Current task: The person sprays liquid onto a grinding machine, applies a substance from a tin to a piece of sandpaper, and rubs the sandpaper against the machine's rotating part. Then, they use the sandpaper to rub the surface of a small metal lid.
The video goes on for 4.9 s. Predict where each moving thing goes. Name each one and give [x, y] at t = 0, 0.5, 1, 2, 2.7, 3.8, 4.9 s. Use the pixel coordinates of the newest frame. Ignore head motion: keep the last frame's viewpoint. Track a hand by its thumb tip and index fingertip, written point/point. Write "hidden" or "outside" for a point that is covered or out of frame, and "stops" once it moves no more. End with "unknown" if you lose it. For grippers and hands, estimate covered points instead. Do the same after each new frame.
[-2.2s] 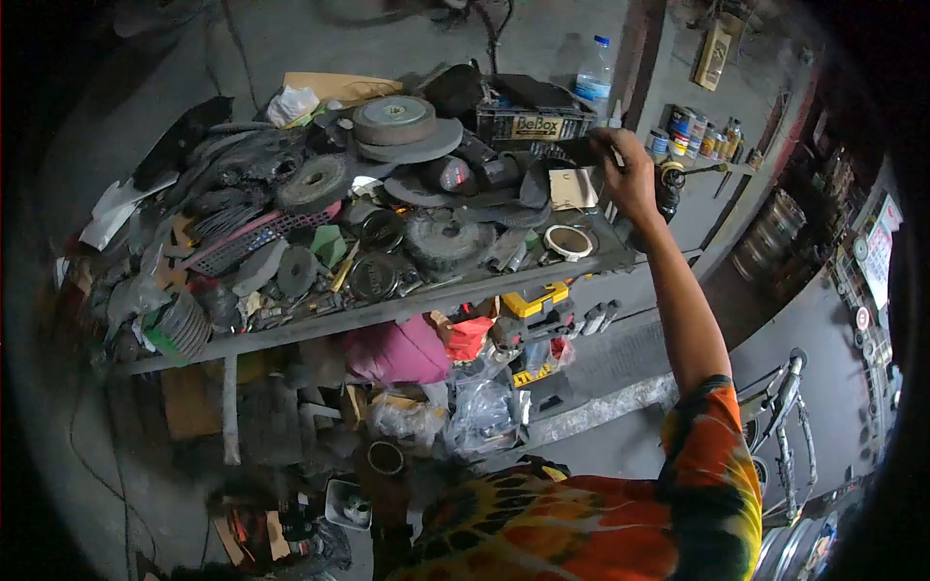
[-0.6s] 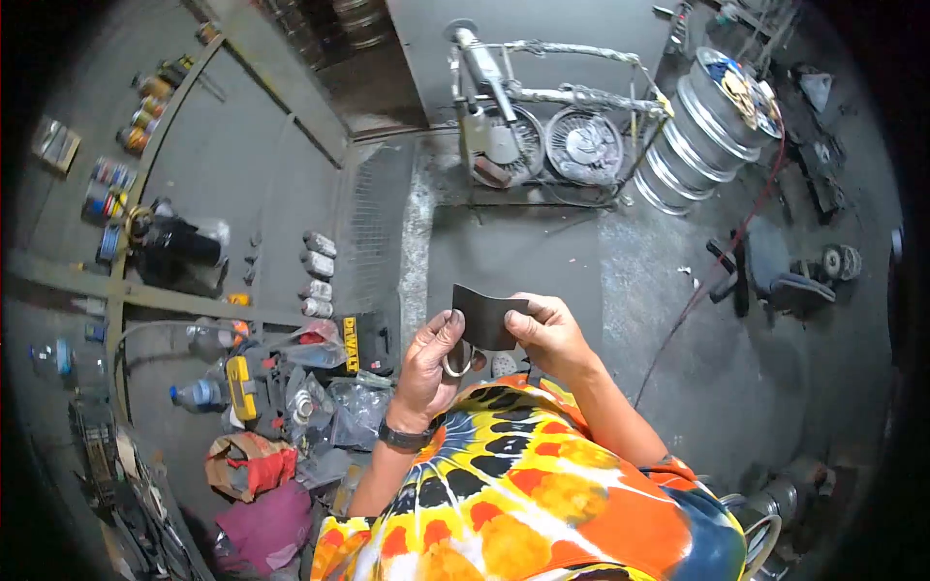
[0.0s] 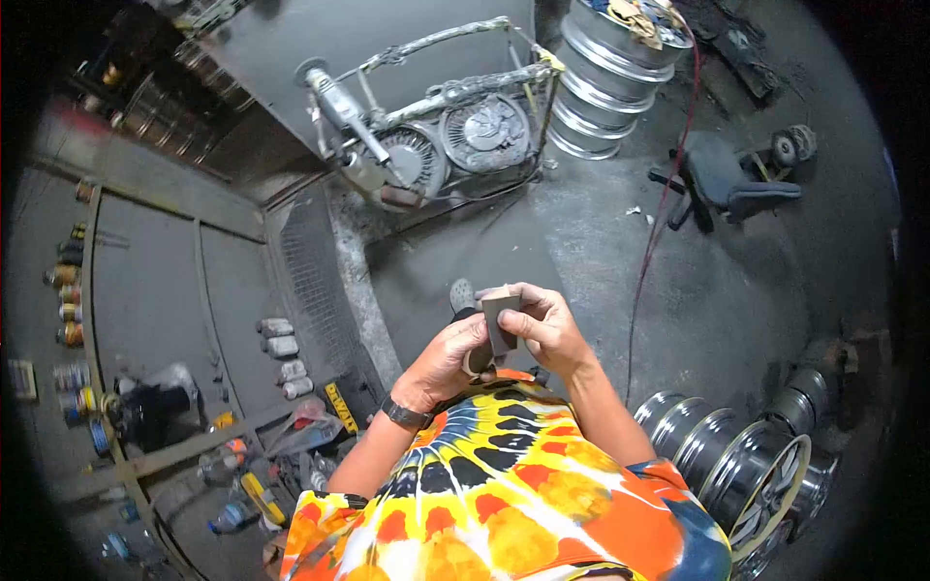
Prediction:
small dark sandpaper piece: [501, 321] [483, 148] [478, 92] [506, 67] [473, 117] hidden [346, 312]
small round metal lid: [477, 360] [457, 214] [441, 105] [483, 86] [452, 136] hidden hidden
reddish-brown rectangular block: [398, 196] [398, 196] [398, 196] [398, 196] [398, 196] hidden [380, 96]
left hand: [482, 313]/[505, 319] [466, 167]/[470, 173] [464, 92]/[466, 94] [497, 69]/[494, 75] [466, 120]/[462, 123] [429, 442]/[424, 448] [351, 316]/[352, 317]
right hand: [505, 311]/[488, 294] [478, 141]/[481, 135] [474, 95]/[481, 87] [512, 67]/[504, 60] [478, 126]/[472, 127] [407, 208]/[412, 189] [394, 117]/[410, 101]

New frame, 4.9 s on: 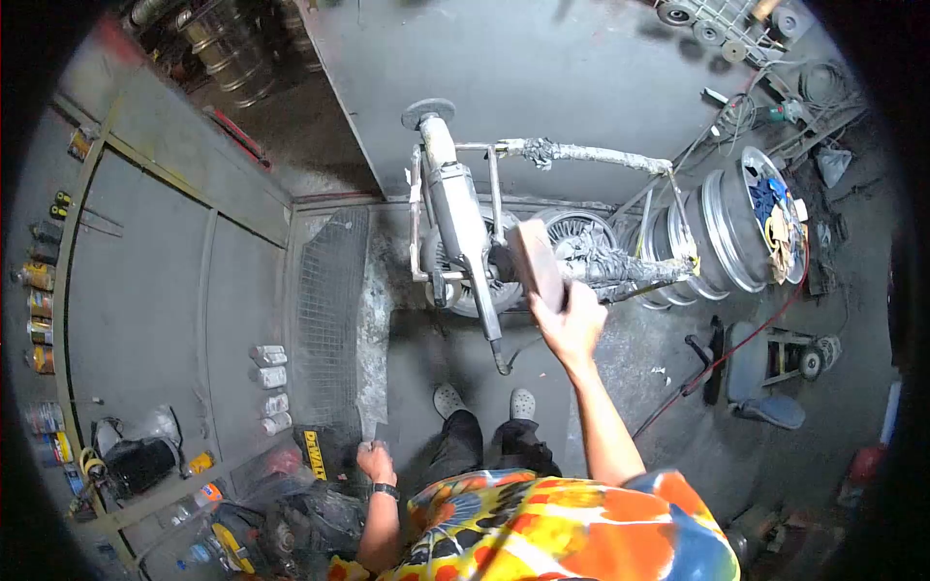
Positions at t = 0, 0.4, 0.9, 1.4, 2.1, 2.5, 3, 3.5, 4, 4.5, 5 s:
small dark sandpaper piece: [373, 431] [356, 443] [366, 365] [350, 425] [405, 398] [511, 322] [466, 347] [379, 403] [377, 438] [382, 401] [388, 403]
small round metal lid: hidden hidden [355, 405] [345, 462] [384, 427] [474, 338] [426, 352] [366, 429] [374, 465] [379, 435] [397, 442]
reddish-brown rectangular block: [536, 264] [506, 243] stops
spray bottle with black nozzle: [440, 288] [440, 288] [440, 288] [440, 310] [524, 399] [559, 406] [530, 373] [520, 367] [547, 399] [583, 348] [485, 323]
left hand: [379, 440]/[379, 439] [351, 429]/[353, 429] [346, 376]/[349, 375] [334, 431]/[335, 429] [387, 395]/[388, 390] [491, 314]/[492, 310] [448, 331]/[448, 328] [368, 402]/[367, 402] [366, 440]/[367, 438] [370, 406]/[369, 403] [375, 416]/[373, 413]
right hand: [537, 297]/[563, 283] [499, 275]/[526, 263] [426, 323]/[454, 307] [425, 297]/[441, 289] [522, 321]/[537, 316] [556, 339]/[572, 321] [514, 307]/[533, 308] [503, 311]/[520, 315] [551, 366]/[572, 348] [578, 319]/[594, 315] [475, 324]/[486, 304]

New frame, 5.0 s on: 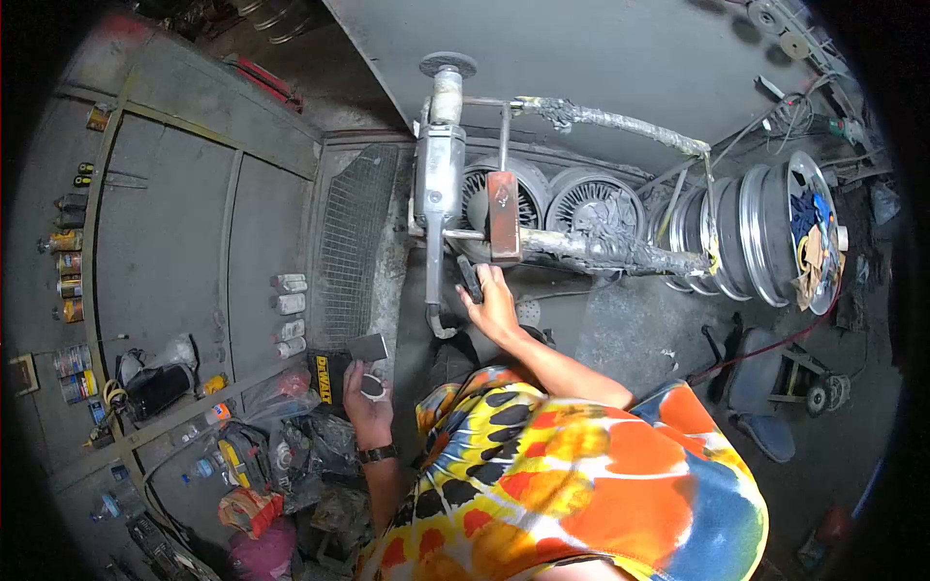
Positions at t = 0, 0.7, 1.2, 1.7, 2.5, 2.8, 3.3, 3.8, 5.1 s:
small dark sandpaper piece: [369, 349] [396, 252] [453, 264] [511, 216] [520, 242] [518, 237] [515, 237] [514, 236] [519, 179]
small round metal lid: [372, 385] [358, 286] [403, 265] [433, 318] [443, 336] [445, 328] [449, 309] [446, 311] [453, 317]
spray bottle with black nozzle: [471, 285] [472, 246] [457, 242] stops
left hand: [355, 359]/[355, 356] [371, 250]/[375, 247] [427, 261]/[431, 260] [417, 297]/[446, 288] [416, 320]/[449, 308] [416, 314]/[444, 304] [418, 287]/[454, 287] [418, 291]/[448, 287] [418, 296]/[453, 291]
right hand: [461, 284]/[474, 267] [459, 248]/[484, 239] [456, 263]/[462, 256] [525, 228]/[506, 210] [539, 250]/[509, 240] [539, 242]/[509, 233] [538, 242]/[508, 235] [539, 242]/[509, 232] [541, 193]/[521, 181]

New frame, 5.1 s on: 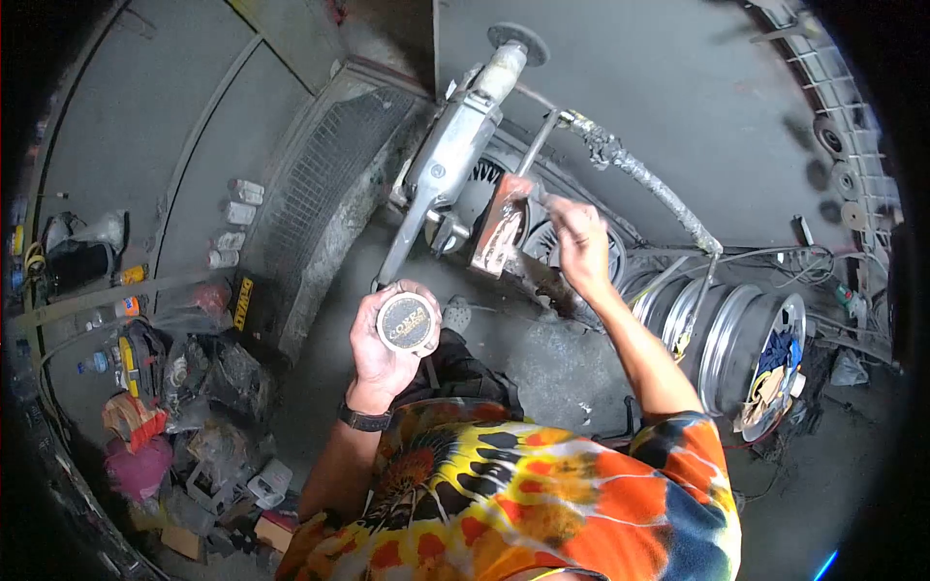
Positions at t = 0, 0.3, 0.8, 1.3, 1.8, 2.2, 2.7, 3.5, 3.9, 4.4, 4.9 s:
small dark sandpaper piece: [541, 196] [601, 269] [544, 474] [432, 468] [448, 463] [462, 474] [483, 456] [489, 466] [493, 471] [475, 482] [495, 483]
small round metal lid: [407, 322] [443, 325] [504, 403] [410, 418] [405, 448] [426, 457] [430, 471] [437, 466] stops
left hand: [376, 281]/[419, 292] [414, 264]/[467, 293] [482, 327]/[541, 365] [355, 347]/[436, 379] [357, 381]/[436, 405] [382, 406]/[457, 416] [385, 429]/[453, 421] [403, 426]/[462, 420] [409, 447]/[467, 426] [404, 437]/[456, 423] [416, 440]/[456, 428]
right hand: [556, 223]/[542, 200] [620, 270]/[604, 242] [534, 491]/[549, 477] [420, 482]/[395, 477] [430, 485]/[404, 480] [444, 491]/[427, 485] [446, 494]/[431, 489] [446, 500]/[432, 499] [447, 501]/[435, 504] [442, 502]/[432, 502] [449, 511]/[437, 517]

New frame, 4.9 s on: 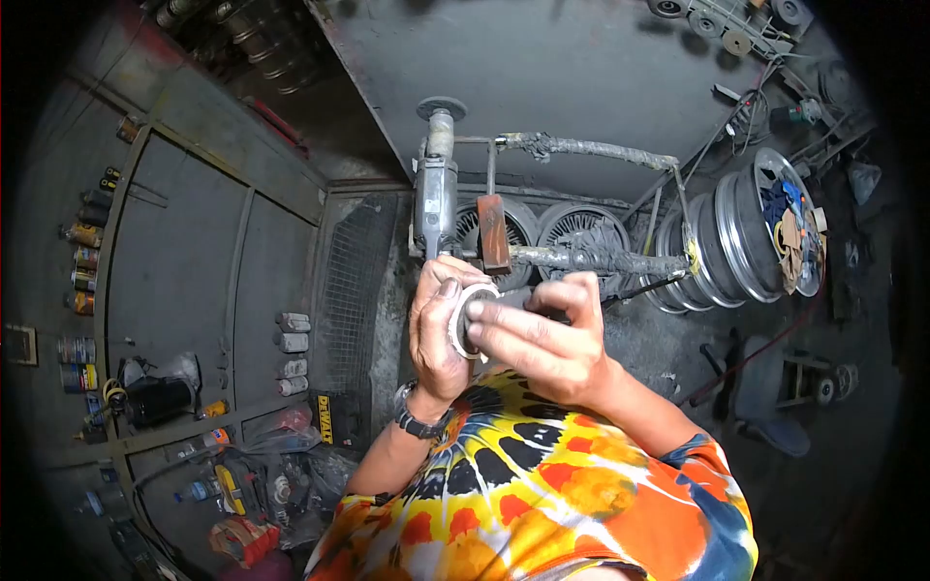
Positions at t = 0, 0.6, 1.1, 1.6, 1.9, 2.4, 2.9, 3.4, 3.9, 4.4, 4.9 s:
small dark sandpaper piece: [507, 304] [508, 305] [513, 299] [502, 329] [513, 304] [508, 311] [510, 312] [518, 301] [514, 318] [522, 307] [523, 306]

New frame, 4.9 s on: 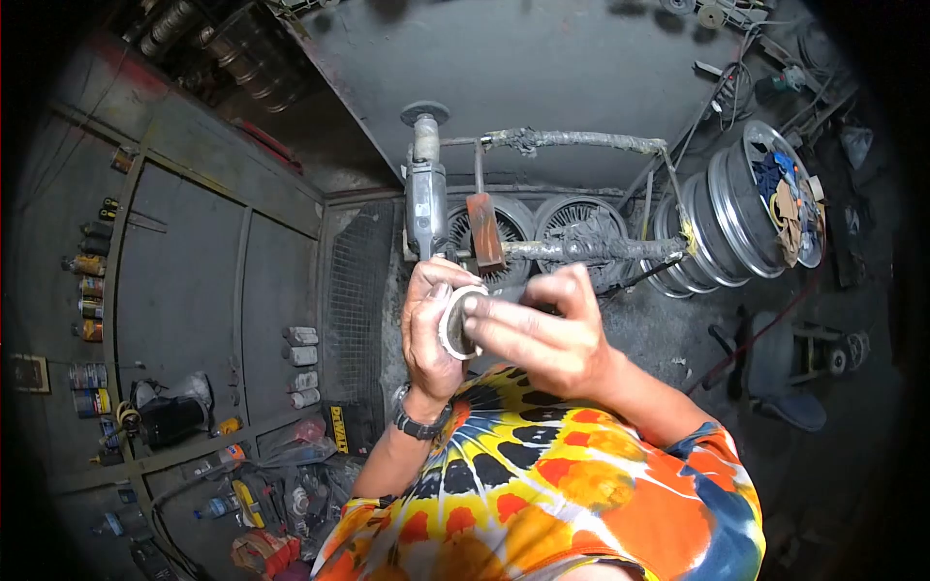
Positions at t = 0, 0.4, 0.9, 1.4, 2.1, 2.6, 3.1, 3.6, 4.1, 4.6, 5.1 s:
small dark sandpaper piece: [503, 298] [503, 299] [497, 311] [499, 308] [503, 309] [504, 299] [502, 314] [492, 336] [506, 312] [515, 290] [507, 313]

